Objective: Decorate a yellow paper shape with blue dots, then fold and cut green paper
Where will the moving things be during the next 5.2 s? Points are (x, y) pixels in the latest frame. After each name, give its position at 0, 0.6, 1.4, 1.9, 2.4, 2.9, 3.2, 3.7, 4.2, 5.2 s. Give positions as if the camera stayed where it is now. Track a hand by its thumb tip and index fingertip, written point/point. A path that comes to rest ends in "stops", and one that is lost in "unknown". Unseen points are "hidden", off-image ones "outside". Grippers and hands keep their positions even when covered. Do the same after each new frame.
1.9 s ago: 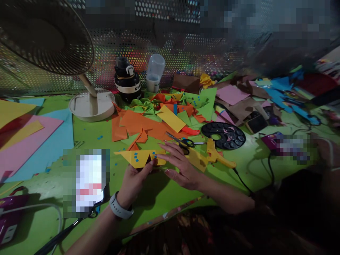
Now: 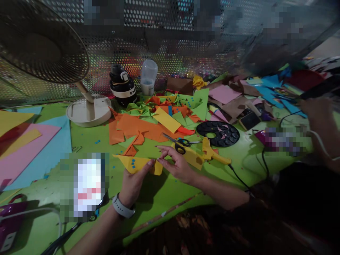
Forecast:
yellow paper shape with blue dots: (141, 164) (146, 156) (139, 155) (137, 154) (132, 151) stops
yellow hot glue gun: (210, 152) (210, 152) (210, 152) (222, 145) (184, 151) (176, 158) stops
left hand: (152, 163)/(149, 157) (158, 167)/(156, 161) (152, 162)/(149, 161) (150, 161)/(149, 160) (144, 157)/(144, 156) (145, 159)/(145, 157) stops
right hand: (160, 161)/(156, 156) (164, 153)/(164, 137) (221, 163)/(220, 144) (218, 151)/(223, 140) (175, 164)/(173, 157) (169, 170)/(172, 170) stops

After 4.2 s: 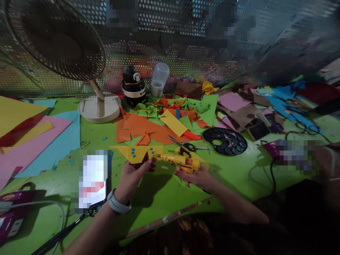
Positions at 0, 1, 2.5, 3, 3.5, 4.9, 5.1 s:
yellow paper shape with blue dots: (140, 152) (140, 153) (141, 153) (141, 154) (138, 154) (98, 148) (91, 148)
yellow hot glue gun: (183, 161) (182, 162) (182, 163) (182, 163) (192, 165) (216, 154) (217, 155)
left hand: (153, 161)/(152, 159) (153, 161)/(152, 158) (154, 162)/(152, 159) (154, 163)/(153, 158) (153, 162)/(151, 159) (118, 152)/(113, 149) (112, 151)/(106, 147)
right hand: (174, 174)/(176, 172) (174, 174)/(178, 173) (174, 176)/(176, 173) (174, 174)/(176, 175) (193, 171)/(194, 165) (213, 160)/(220, 147) (214, 159)/(219, 151)

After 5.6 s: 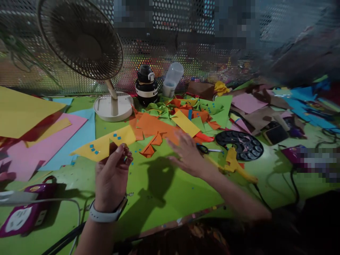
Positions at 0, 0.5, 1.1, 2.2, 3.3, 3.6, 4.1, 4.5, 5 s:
yellow paper shape with blue dots: (104, 145) (102, 144) (104, 145) (150, 150) (152, 151) (151, 152) (156, 154) (155, 156) (155, 157)
folded orange paper piece: (151, 146) (163, 145) (182, 145) stops
tiny blue paper dot: hidden hidden (142, 149) hidden (163, 149) (163, 150) (168, 155) hidden hidden
left hand: (124, 148)/(118, 145) (121, 147)/(117, 145) (124, 147)/(119, 145) (164, 157)/(160, 153) (166, 158)/(162, 152) (165, 158)/(162, 153) (169, 161)/(165, 157) (165, 157)/(165, 157) (166, 158)/(164, 157)
right hand: (170, 156)/(167, 138) (158, 172)/(153, 151) (136, 171)/(141, 149) unknown

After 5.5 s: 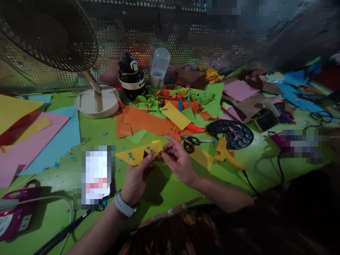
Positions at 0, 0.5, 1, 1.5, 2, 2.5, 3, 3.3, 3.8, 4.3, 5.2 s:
yellow paper shape with blue dots: (140, 153) (140, 155) (148, 147) (147, 160) (149, 154) (156, 152) (158, 143) (156, 146) (154, 152) (154, 147) (156, 145)
left hand: (153, 154)/(150, 149) (155, 156)/(151, 155) (135, 149)/(139, 145) (136, 147)/(138, 148) (123, 145)/(127, 134) (146, 153)/(138, 137) (137, 150)/(135, 138) (141, 151)/(140, 139) (138, 152)/(140, 153) (136, 151)/(136, 146) (138, 149)/(130, 137)
right hand: (162, 154)/(163, 136) (161, 157)/(162, 138) (167, 150)/(171, 132) (164, 161)/(162, 135) (167, 149)/(169, 128) (167, 146)/(166, 136) (174, 141)/(173, 139) (170, 145)/(169, 141) (171, 145)/(169, 151) (173, 142)/(171, 127) (180, 139)/(171, 132)

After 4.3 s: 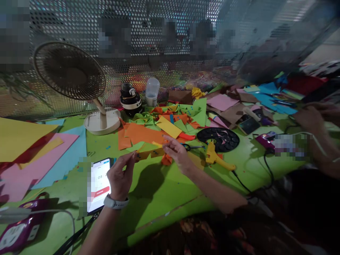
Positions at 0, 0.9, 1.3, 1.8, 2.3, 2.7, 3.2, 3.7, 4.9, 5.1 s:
yellow paper shape with blue dots: (150, 153) (151, 150) (150, 149) (147, 150) (145, 155) (142, 154) (147, 149) (145, 152) (142, 155) (141, 153)
left hand: (135, 157)/(134, 153) (136, 155)/(130, 146) (134, 153)/(131, 147) (149, 160)/(151, 157) (145, 158)/(147, 157) stops
right hand: (164, 147)/(163, 136) (169, 144)/(163, 140) (168, 144)/(170, 136) (165, 149)/(168, 138) (160, 156)/(163, 142) (161, 156)/(159, 148) (161, 153)/(161, 147) (159, 156)/(159, 148) (157, 159)/(155, 150) (156, 159)/(155, 149)

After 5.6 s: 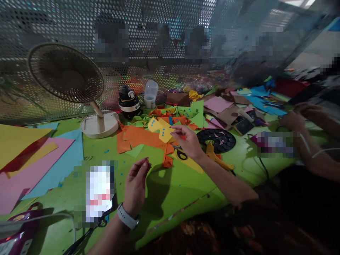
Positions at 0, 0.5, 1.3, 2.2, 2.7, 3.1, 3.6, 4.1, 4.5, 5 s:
yellow paper shape with blue dots: (160, 129) (167, 109) (164, 108) stops
folded orange paper piece: (168, 154) (168, 154) (168, 154) (173, 115) (169, 103) stops
orange rectangular paper sheet: (144, 137) (144, 137) (144, 137) (144, 137) (144, 137) (145, 138) (144, 141) (140, 142) (121, 139) (115, 142)
right hand: (172, 133)/(171, 128) (164, 116)/(164, 115) (165, 138)/(170, 133) (169, 122)/(171, 124) (151, 135)/(151, 130) (152, 142)/(153, 134) (149, 140)/(150, 136) (146, 140)/(150, 138) (128, 139)/(129, 139) (155, 141)/(149, 137)

